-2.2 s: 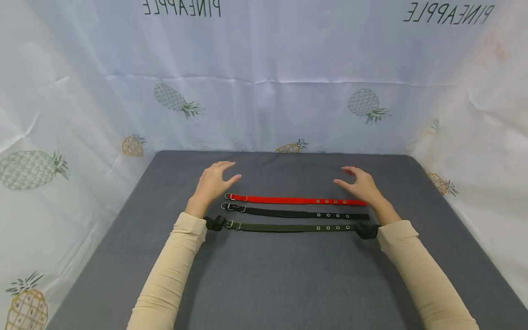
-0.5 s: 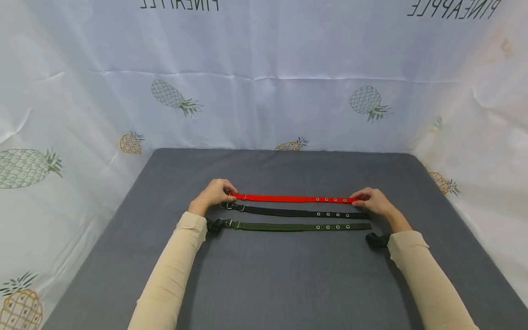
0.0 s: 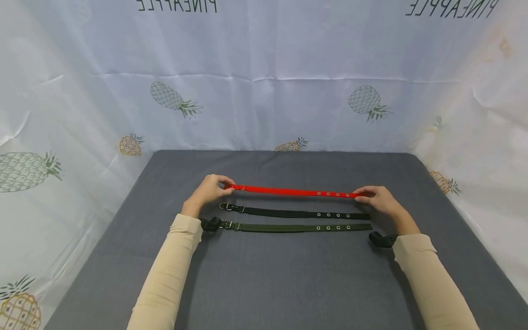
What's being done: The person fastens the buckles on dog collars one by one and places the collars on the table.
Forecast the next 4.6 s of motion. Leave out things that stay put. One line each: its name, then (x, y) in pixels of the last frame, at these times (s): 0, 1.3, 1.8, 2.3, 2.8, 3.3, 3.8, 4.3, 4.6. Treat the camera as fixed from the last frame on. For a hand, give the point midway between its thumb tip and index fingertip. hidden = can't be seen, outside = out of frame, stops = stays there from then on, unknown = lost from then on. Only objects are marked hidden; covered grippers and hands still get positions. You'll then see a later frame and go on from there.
red dog collar: (295, 192) (296, 176) (293, 185) (289, 201) (289, 210) (287, 215) stops
left hand: (232, 190) (226, 177) (232, 169) (248, 177) (262, 188) (274, 188) stops
right hand: (356, 199) (363, 180) (353, 175) (326, 180) (313, 180) (298, 183) (287, 189) stops

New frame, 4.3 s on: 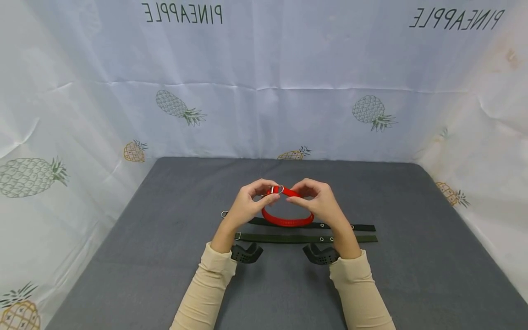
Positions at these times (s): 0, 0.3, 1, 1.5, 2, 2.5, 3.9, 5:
red dog collar: (288, 223) (288, 223) (290, 231) (289, 235) (290, 231) (289, 232) (289, 225) (289, 225)
left hand: (279, 195) (280, 196) (281, 200) (282, 203) (278, 195) (278, 195) (272, 189) (266, 185)

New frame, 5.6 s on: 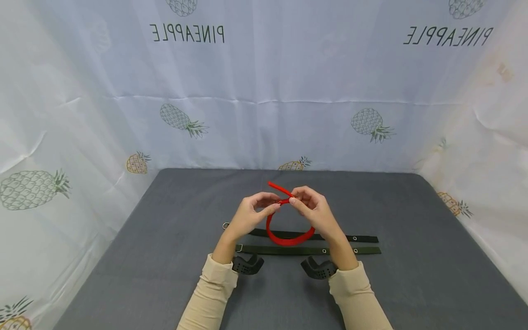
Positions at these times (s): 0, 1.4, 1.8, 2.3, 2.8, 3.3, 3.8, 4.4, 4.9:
red dog collar: (289, 242) (281, 233) (284, 234) (283, 239) (283, 236) (285, 233) (284, 230) (286, 224) (287, 225)
left hand: (279, 205) (278, 201) (281, 202) (280, 203) (280, 200) (281, 199) (278, 197) (259, 184) (265, 187)

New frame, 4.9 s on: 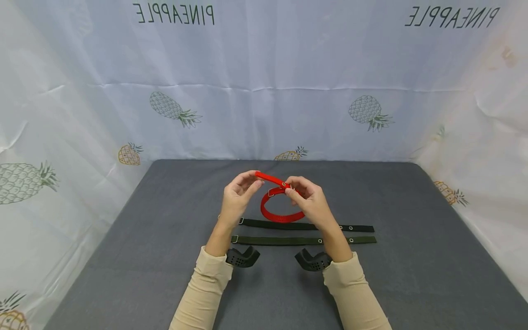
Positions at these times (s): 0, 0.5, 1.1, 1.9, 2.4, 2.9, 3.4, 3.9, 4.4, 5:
left hand: (259, 180) (274, 188) (277, 195) (276, 195) (275, 196) (275, 198) (273, 198) (282, 199) stops

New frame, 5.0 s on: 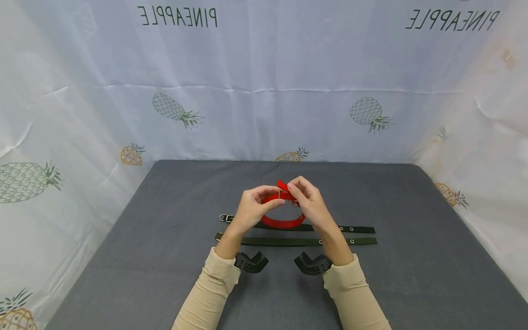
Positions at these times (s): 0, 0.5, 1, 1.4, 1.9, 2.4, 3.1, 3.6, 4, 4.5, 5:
left hand: (284, 198) (281, 197) (279, 197) (279, 196) (279, 198) (277, 202) (278, 196) (279, 196) (279, 194) (268, 186) (262, 183)
right hand: (289, 190) (288, 194) (287, 195) (286, 197) (286, 198) (284, 202) (285, 195) (288, 201) (289, 197) (293, 197) (294, 198)

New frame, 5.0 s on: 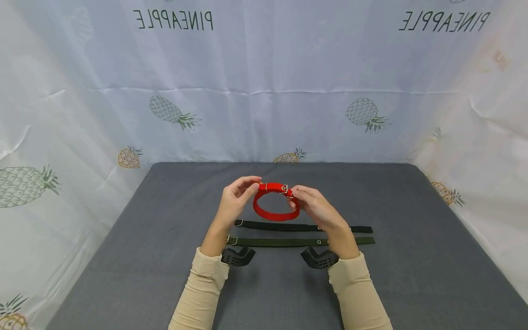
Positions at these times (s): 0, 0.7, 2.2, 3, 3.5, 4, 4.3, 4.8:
red dog collar: (276, 216) (279, 208) (268, 186) stops
left hand: (260, 184) (251, 181) (250, 181) (250, 180) (249, 180) (249, 180) (247, 180) (243, 194)
right hand: (291, 198) (290, 197) (276, 195) (268, 206) (267, 209) (265, 208) (270, 209) (298, 206)

